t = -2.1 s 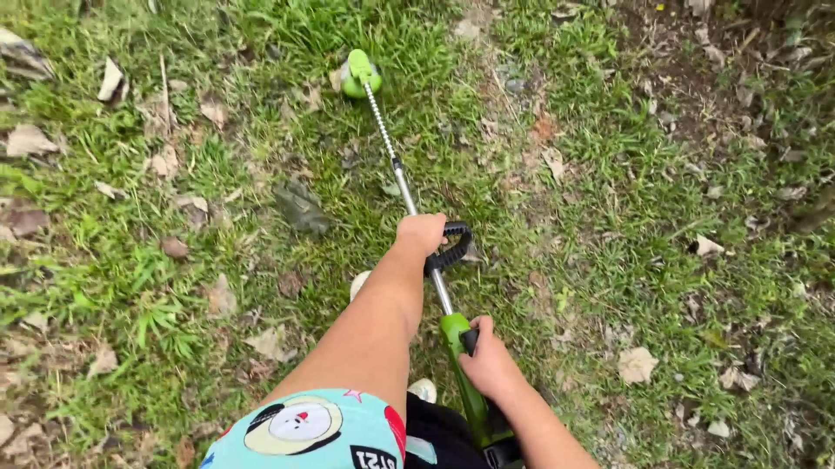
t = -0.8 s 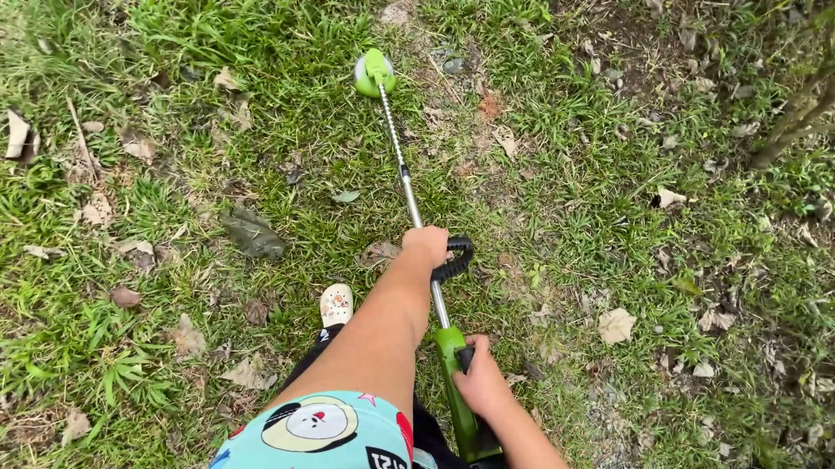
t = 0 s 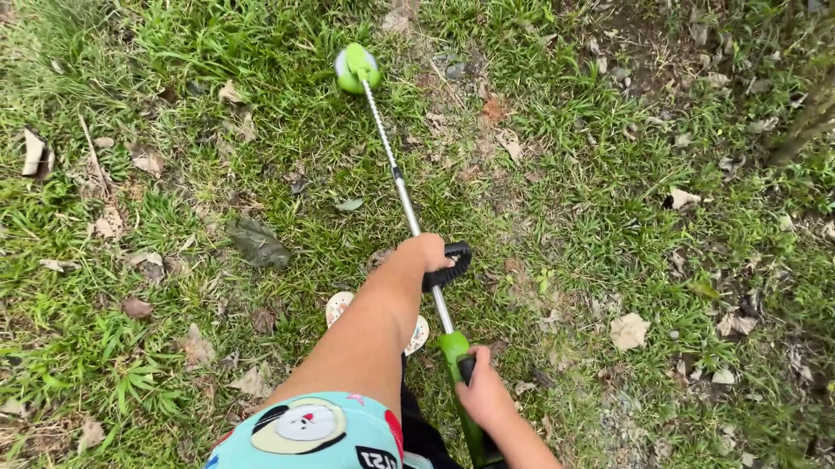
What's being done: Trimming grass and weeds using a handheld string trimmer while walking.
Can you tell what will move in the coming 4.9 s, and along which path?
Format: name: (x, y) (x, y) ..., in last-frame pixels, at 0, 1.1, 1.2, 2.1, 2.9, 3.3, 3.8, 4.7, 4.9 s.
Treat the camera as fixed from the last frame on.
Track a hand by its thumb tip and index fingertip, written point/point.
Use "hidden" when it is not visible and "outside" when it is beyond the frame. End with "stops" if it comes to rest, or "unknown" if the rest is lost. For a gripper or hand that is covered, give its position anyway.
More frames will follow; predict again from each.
green string trimmer: (412, 221) (366, 205) (356, 203) (276, 189) (318, 188) (268, 190) (226, 184) (329, 157) (353, 160)
left hand: (449, 266)/(440, 264) (415, 237)/(401, 239) (406, 231)/(392, 236) (334, 217)/(323, 223) (369, 220)/(353, 227) (329, 214)/(312, 226) (287, 206)/(276, 215) (379, 197)/(358, 202) (396, 201)/(377, 203)
right hand: (459, 387)/(469, 355) (444, 351)/(445, 319) (440, 344)/(441, 313) (363, 331)/(368, 298) (383, 344)/(389, 312) (360, 327)/(358, 297) (330, 312)/(329, 280) (373, 316)/(384, 287) (389, 321)/(401, 293)

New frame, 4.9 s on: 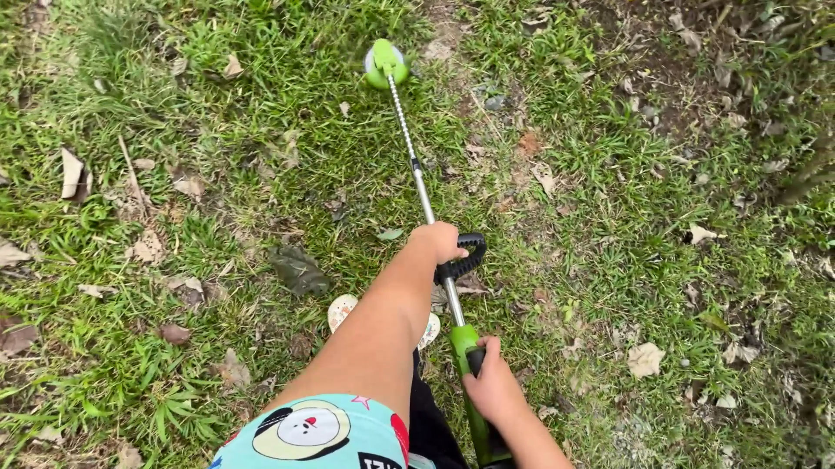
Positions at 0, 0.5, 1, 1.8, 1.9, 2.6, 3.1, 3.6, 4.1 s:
green string trimmer: (429, 214) (438, 214) (449, 214) (483, 201) (471, 192) (414, 154) (401, 142) (440, 145) (416, 143)
left hand: (468, 254)/(448, 254) (477, 254)/(460, 253) (492, 250)/(468, 253) (517, 244)/(495, 242) (507, 235)/(486, 232) (457, 195)/(434, 198) (444, 188)/(423, 189) (474, 193)/(453, 191) (455, 188)/(437, 187)
right hand: (469, 378)/(478, 349) (489, 373)/(495, 343) (512, 367)/(514, 338) (521, 358)/(527, 332) (510, 347)/(517, 323) (469, 305)/(474, 281) (451, 293)/(457, 266) (461, 299)/(472, 277) (453, 297)/(462, 273)

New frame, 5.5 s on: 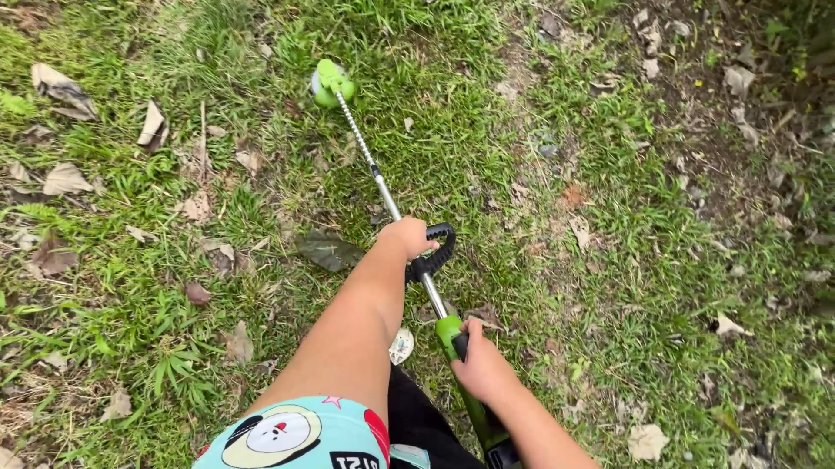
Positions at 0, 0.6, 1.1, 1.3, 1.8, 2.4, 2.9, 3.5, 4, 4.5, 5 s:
green string trimmer: (394, 210) (452, 217) (405, 198) (386, 199) (334, 204) (291, 195) (264, 160) (284, 124) (283, 116) (247, 118) (262, 142)
left hand: (441, 245)/(417, 250) (483, 261)/(466, 258) (446, 241)/(424, 238) (430, 237)/(410, 236) (389, 230)/(367, 238) (350, 219)/(333, 226) (327, 188)/(307, 199) (339, 158)/(326, 163) (339, 152)/(326, 158) (312, 148)/(297, 156) (327, 168)/(313, 174)
right hand: (458, 364)/(460, 336) (475, 377)/(486, 350) (443, 359)/(452, 332) (431, 356)/(439, 326) (416, 347)/(420, 317) (381, 329)/(383, 301) (351, 293)/(352, 264) (356, 263)/(362, 236) (346, 250)/(356, 225) (330, 249)/(336, 221) (360, 272)/(359, 244)

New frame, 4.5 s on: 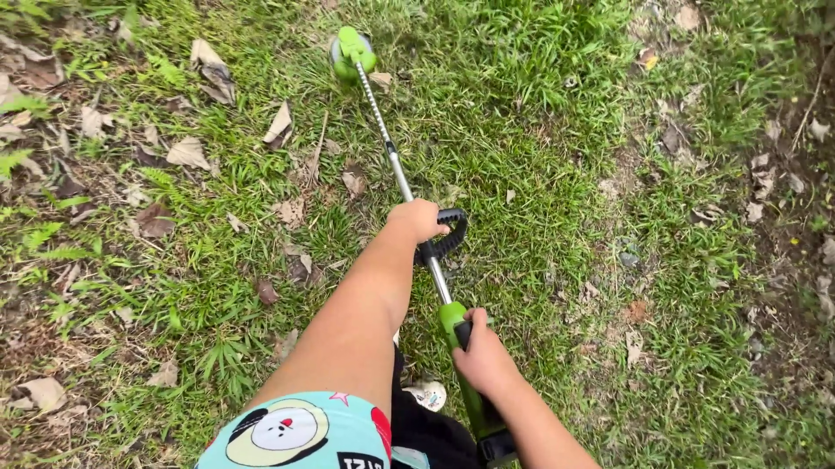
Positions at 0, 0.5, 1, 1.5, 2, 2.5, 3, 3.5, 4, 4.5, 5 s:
green string trimmer: (406, 191) (414, 219) (408, 242) (439, 275) (484, 288) (513, 291) (484, 260) (460, 215) (446, 171) (449, 184) (449, 223)
left hand: (450, 231)/(431, 231) (459, 256)/(440, 253) (453, 271)/(434, 275) (485, 307)/(465, 305) (523, 329)/(498, 327) (544, 335)/(522, 329) (518, 304)/(496, 299) (493, 260)/(470, 258) (474, 221)/(457, 216) (483, 230)/(463, 227) (489, 265)/(470, 263)
right hand: (456, 352)/(463, 322) (475, 383)/(479, 352) (480, 404)/(481, 368) (510, 442)/(512, 408) (526, 459)/(535, 433) (537, 461)/(546, 432) (516, 430)/(524, 402) (485, 378)/(495, 350) (462, 322)/(476, 301) (479, 340)/(490, 312) (500, 388)/(506, 356)

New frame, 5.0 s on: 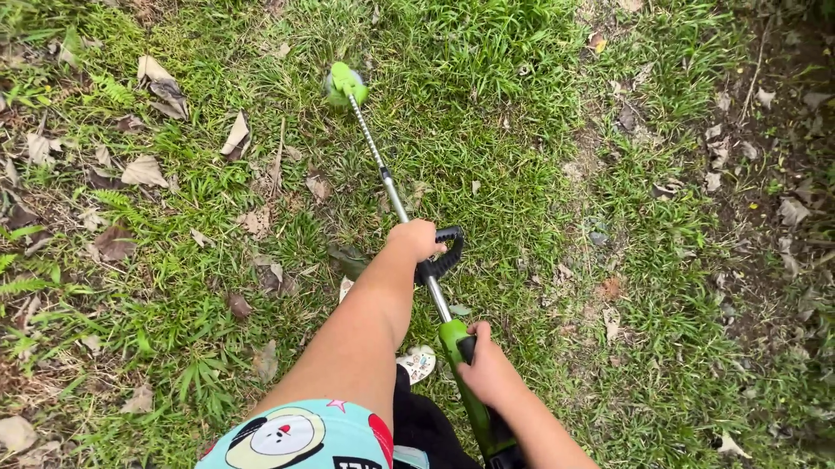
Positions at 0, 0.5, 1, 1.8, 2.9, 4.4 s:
green string trimmer: (401, 211) (383, 198) (375, 172) (430, 202) (478, 257) (539, 231)
left hand: (447, 250)/(428, 250) (428, 237)/(411, 237) (420, 213)/(398, 215) (462, 250)/(439, 246) (502, 298)/(483, 291) (549, 285)/(530, 273)
right hand: (461, 368)/(466, 337) (438, 353)/(446, 322) (422, 325)/(431, 300) (450, 367)/(460, 339) (494, 422)/(503, 393) (503, 381)/(520, 363)

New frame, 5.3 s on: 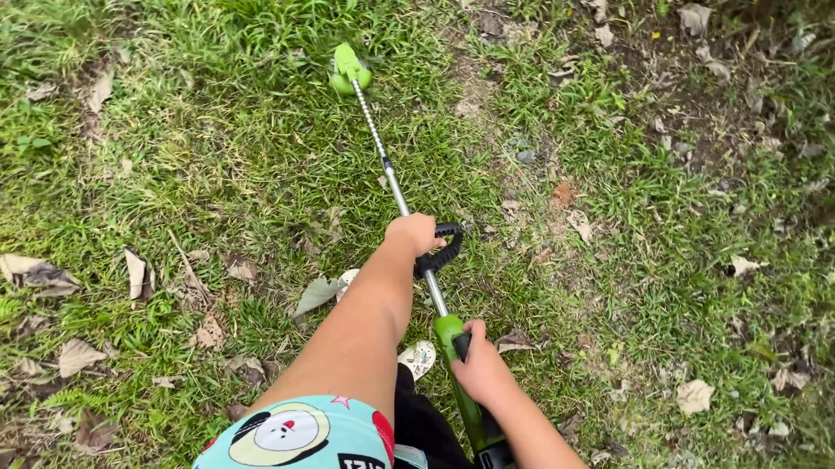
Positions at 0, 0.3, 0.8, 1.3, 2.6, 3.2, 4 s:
green string trimmer: (402, 206) (382, 195) (401, 173) (437, 189) (476, 210) (448, 183) (376, 118)
left hand: (447, 243)/(427, 239) (429, 233)/(408, 232) (443, 216)/(423, 214) (475, 231)/(453, 227) (509, 252)/(489, 250) (489, 223)/(463, 224) (424, 161)/(400, 165)
right hand: (456, 362)/(463, 334) (440, 351)/(445, 321) (443, 331)/(452, 302) (471, 346)/(481, 321) (516, 366)/(523, 339) (499, 334)/(506, 307) (432, 262)/(439, 237)

